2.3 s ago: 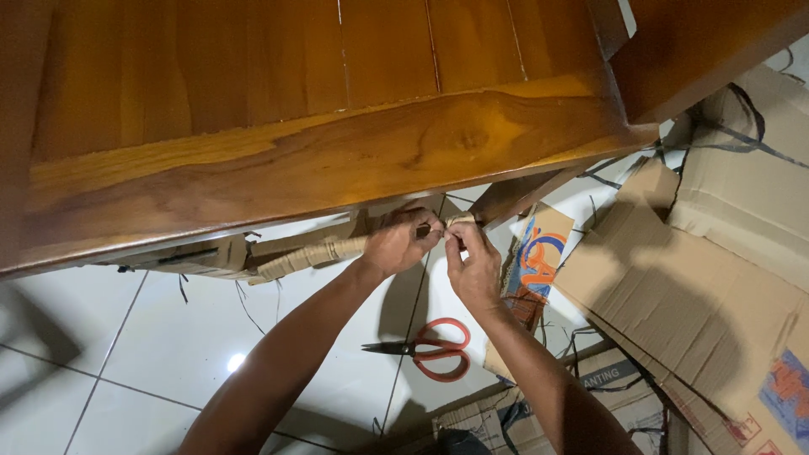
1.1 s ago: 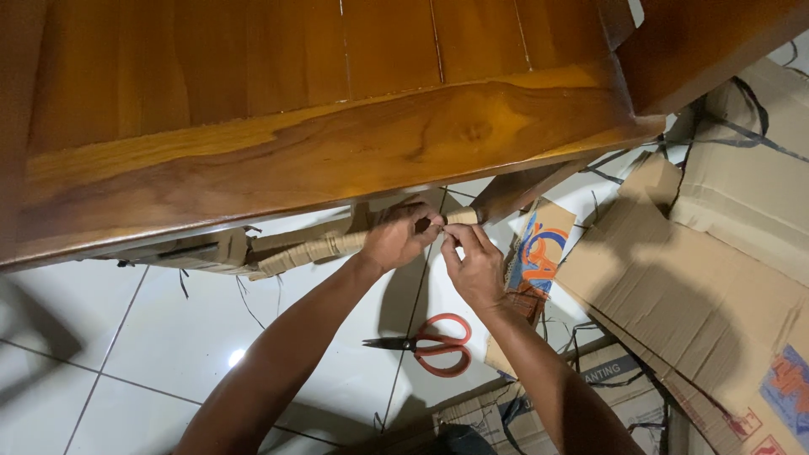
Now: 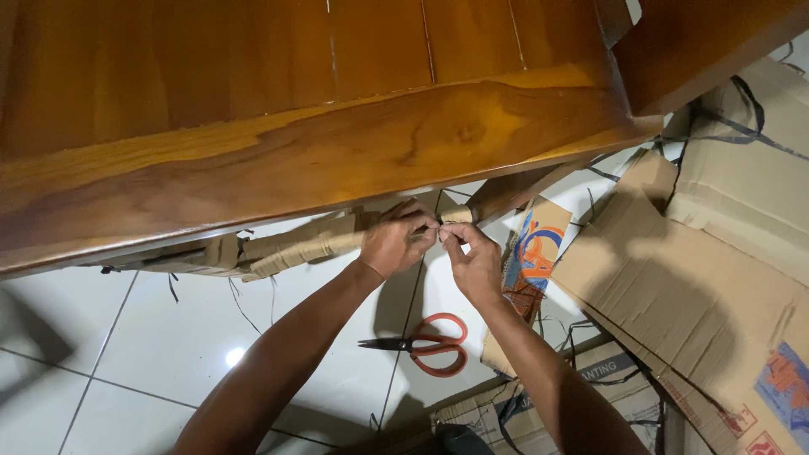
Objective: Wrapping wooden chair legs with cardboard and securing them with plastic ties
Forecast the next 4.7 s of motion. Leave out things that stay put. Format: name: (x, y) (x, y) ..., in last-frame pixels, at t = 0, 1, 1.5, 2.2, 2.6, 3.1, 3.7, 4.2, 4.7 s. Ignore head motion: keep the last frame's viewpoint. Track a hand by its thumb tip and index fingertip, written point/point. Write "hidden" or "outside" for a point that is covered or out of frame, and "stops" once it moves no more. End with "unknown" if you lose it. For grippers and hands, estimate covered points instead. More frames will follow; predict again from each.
thin black plastic tie: hidden hidden hidden (507, 294) (507, 294) (507, 294) (472, 326) (505, 319) (551, 333)
left hand: (436, 231)/(431, 230) (432, 225)/(431, 220) (437, 220)/(435, 217) (431, 217)/(434, 212) (418, 257)/(432, 223) (415, 309)/(433, 296) (444, 310)/(445, 309) (436, 258)/(444, 264) (471, 323)/(476, 327)
right hand: (445, 234)/(442, 232) (442, 245)/(445, 246) (438, 241)/(441, 250) (431, 272)/(437, 281) (461, 309)/(467, 314) (510, 306)/(511, 311) (482, 333)/(483, 338) (580, 402)/(579, 413) (669, 401)/(679, 403)

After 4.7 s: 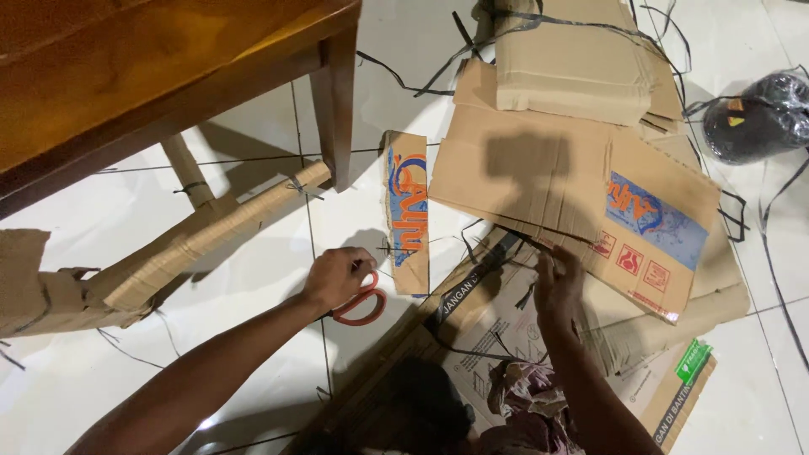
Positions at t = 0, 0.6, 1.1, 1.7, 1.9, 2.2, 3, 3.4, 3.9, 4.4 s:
long folded brown cardboard strip: (217, 230) (217, 230) (217, 230) (236, 225) (243, 223) (237, 224) (231, 225) (230, 225) (235, 226) (222, 227)
thin black plastic tie: (436, 240) (384, 279) (341, 293) (296, 303) (286, 306) (278, 303) (242, 261) (211, 255) (214, 267) (184, 275)
left hand: (368, 262)/(375, 264) (375, 281)/(377, 280) (236, 282)/(231, 261) (204, 266)/(199, 262) (204, 267)/(198, 257) (198, 268)/(193, 259) (166, 255)/(169, 255) (171, 269)/(155, 235) (171, 252)/(170, 257) (162, 256)/(143, 237)
right hand: (542, 251)/(552, 250) (398, 278)/(391, 288) (357, 287)/(362, 289) (306, 301)/(313, 304) (299, 300)/(305, 303) (294, 301)/(297, 304) (260, 263)/(262, 265) (223, 250)/(219, 251) (212, 268)/(212, 268) (213, 277)/(214, 290)

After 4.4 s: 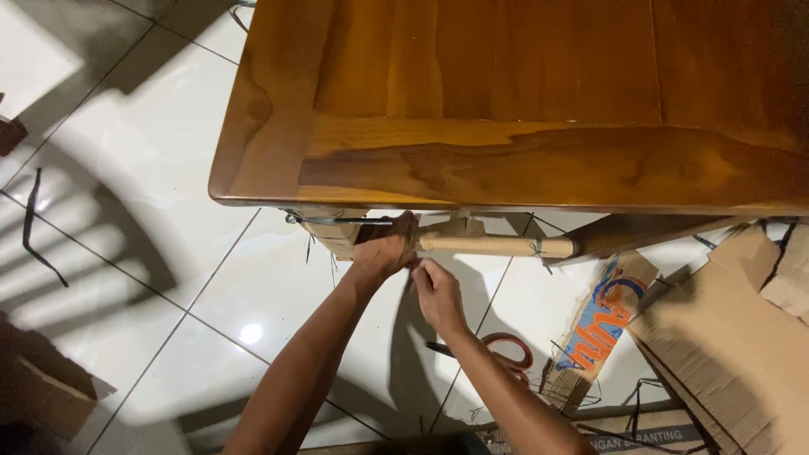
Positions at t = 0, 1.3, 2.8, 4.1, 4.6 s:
long folded brown cardboard strip: (465, 244) (499, 244) (458, 244) stops
thin black plastic tie: (415, 259) (419, 232) (418, 267) (420, 246) (422, 251)
left hand: (413, 237)/(413, 215) (421, 240)/(410, 231) (422, 226)/(417, 229) (413, 233)/(417, 209) (406, 201)/(419, 205)
right hand: (420, 269)/(413, 280) (434, 213)/(432, 215) (413, 334)/(425, 313) (428, 259)/(438, 248) (429, 267)/(419, 262)

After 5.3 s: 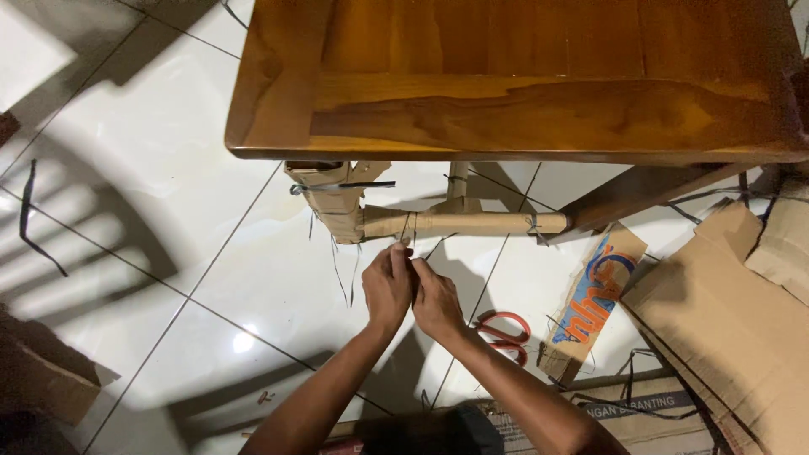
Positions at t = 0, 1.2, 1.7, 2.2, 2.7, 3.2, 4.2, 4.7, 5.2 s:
left hand: (396, 243)/(411, 250) (406, 252)/(415, 272) (407, 244)/(403, 255) (419, 257)/(415, 261) (419, 251)/(414, 249) (413, 221)/(413, 230) (406, 239)/(410, 217) (409, 235)/(402, 224) (414, 236)/(412, 237)
right hand: (421, 281)/(405, 272) (410, 233)/(413, 226) (422, 233)/(414, 226) (424, 244)/(417, 236) (423, 249)/(411, 241) (425, 239)/(419, 238) (414, 232)/(413, 234) (415, 242)/(413, 246) (418, 243)/(417, 252)

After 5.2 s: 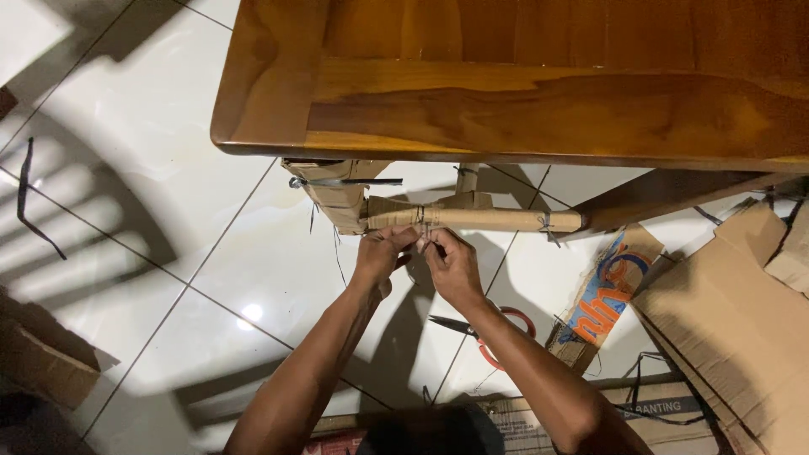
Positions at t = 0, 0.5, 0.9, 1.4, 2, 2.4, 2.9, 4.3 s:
left hand: (421, 231)/(420, 231) (379, 235)/(378, 238) (311, 250)/(271, 234) (415, 244)/(410, 253) (419, 223)/(421, 240) (413, 193)/(424, 197) (427, 169)/(425, 185) (398, 222)/(394, 234)
right hand: (426, 239)/(424, 248) (421, 238)/(421, 245) (429, 240)/(428, 246) (427, 237)/(427, 243) (431, 241)/(430, 245) (434, 244)/(432, 248) (432, 241)/(420, 234) (446, 243)/(434, 229)

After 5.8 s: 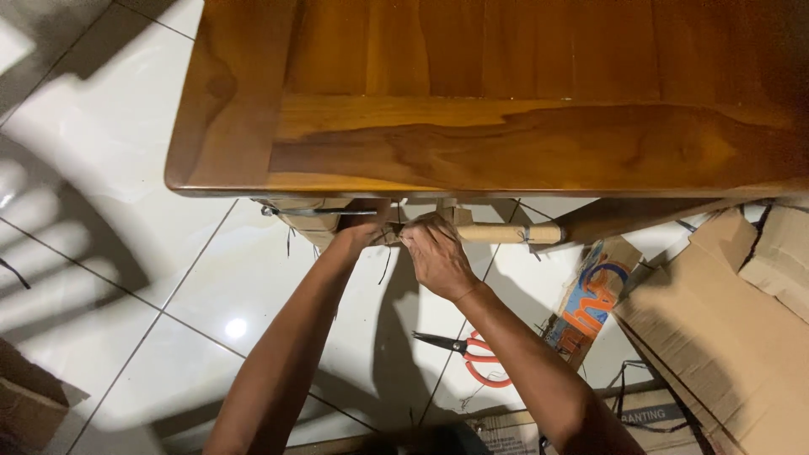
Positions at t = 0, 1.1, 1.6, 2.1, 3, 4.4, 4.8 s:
left hand: (393, 191)/(386, 214) (399, 228)/(394, 227) (405, 229)/(388, 243) (405, 228)/(389, 240) (406, 226)/(390, 241) (396, 228)/(382, 245) (402, 228)/(394, 232)
right hand: (405, 238)/(403, 237) (404, 240)/(405, 240) (414, 224)/(412, 222) (408, 221)/(406, 217) (410, 224)/(405, 227) (414, 253)/(410, 253) (415, 254)/(411, 251)

